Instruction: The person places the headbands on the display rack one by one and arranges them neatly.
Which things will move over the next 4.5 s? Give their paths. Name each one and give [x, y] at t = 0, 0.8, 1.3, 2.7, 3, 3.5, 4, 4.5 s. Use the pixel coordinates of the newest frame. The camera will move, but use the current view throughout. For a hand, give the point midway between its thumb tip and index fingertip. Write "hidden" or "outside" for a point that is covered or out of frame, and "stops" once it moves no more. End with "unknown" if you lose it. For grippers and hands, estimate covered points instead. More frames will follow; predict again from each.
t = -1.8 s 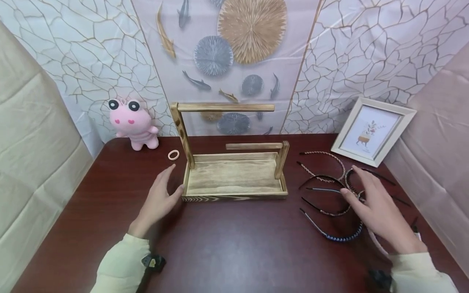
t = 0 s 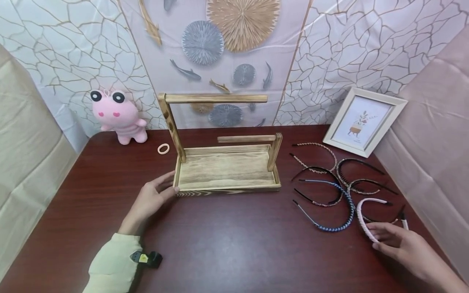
pale pink wrapped headband: [362, 221] [392, 206] [402, 187] [321, 118] [301, 109] [276, 98] [244, 99] [209, 103]
right hand: [370, 236] [396, 215] [406, 193] [327, 120] [307, 108] [281, 98] [248, 100] [212, 102]

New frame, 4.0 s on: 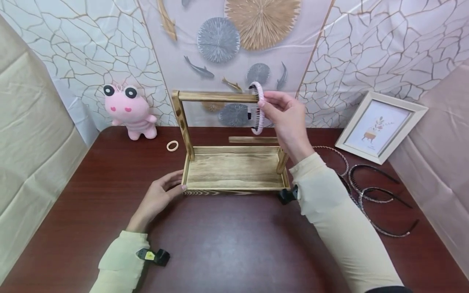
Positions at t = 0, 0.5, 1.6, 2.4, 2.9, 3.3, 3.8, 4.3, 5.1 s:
pale pink wrapped headband: [260, 99] [223, 102] [186, 105] [184, 106] stops
right hand: [263, 100] [226, 101] [191, 102] [190, 102] [191, 103] [209, 107] [277, 140] [352, 190] [382, 224]

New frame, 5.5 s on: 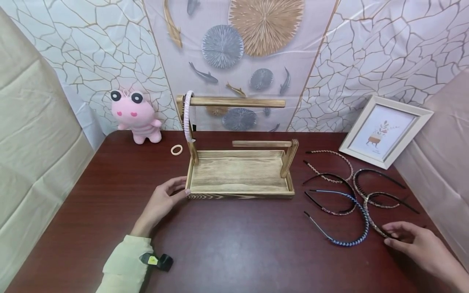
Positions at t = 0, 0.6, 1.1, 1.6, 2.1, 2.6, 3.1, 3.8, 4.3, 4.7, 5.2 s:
silver rhinestone toothed headband: [368, 216] [370, 213] [388, 198] [419, 182] [390, 151] [351, 119] [314, 102] [269, 101] [234, 104] [212, 107] [199, 107]
right hand: [388, 235] [388, 234] [400, 219] [421, 205] [388, 176] [349, 147] [317, 128] [274, 122] [238, 125] [216, 126] [202, 125]

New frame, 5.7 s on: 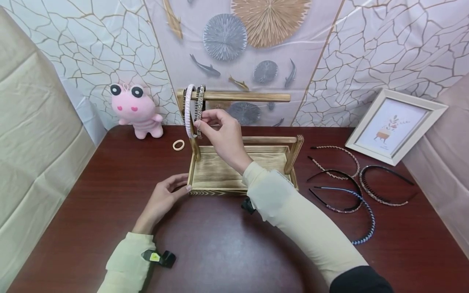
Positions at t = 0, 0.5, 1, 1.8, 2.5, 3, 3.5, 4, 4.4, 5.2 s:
blue beaded headband: [373, 224] [373, 224] [373, 224] [373, 224] [375, 224] [375, 224] [378, 222] [371, 220] [361, 216] [354, 191]
right hand: [203, 120] [208, 116] [267, 127] [363, 198] [373, 214] [372, 215] [375, 213] [374, 212] [376, 208] [374, 191]

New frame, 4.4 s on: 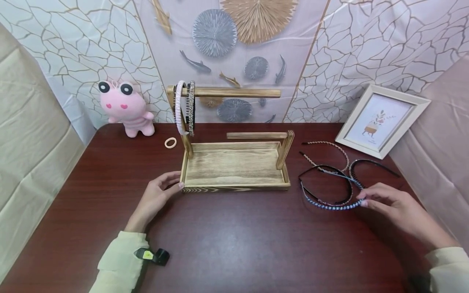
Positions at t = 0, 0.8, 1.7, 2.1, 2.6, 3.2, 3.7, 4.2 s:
blue beaded headband: [348, 207] [341, 184] [343, 157] [352, 146] [361, 147] [365, 146] [359, 143] [350, 135]
right hand: [364, 200] [362, 184] [368, 172] [369, 168] [367, 166] [367, 162] [358, 155] [348, 144]

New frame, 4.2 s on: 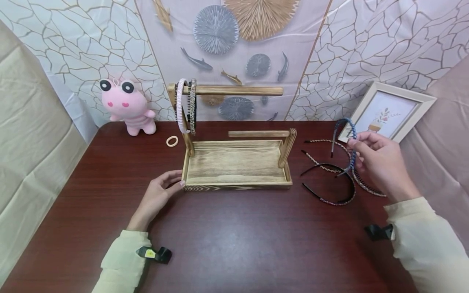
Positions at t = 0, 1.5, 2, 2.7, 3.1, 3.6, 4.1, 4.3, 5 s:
blue beaded headband: [354, 134] [306, 82] [264, 86] [216, 97] [209, 100] stops
right hand: [351, 143] [304, 100] [265, 105] [220, 113] [213, 113] [212, 115] [213, 114] [213, 114] [274, 119]

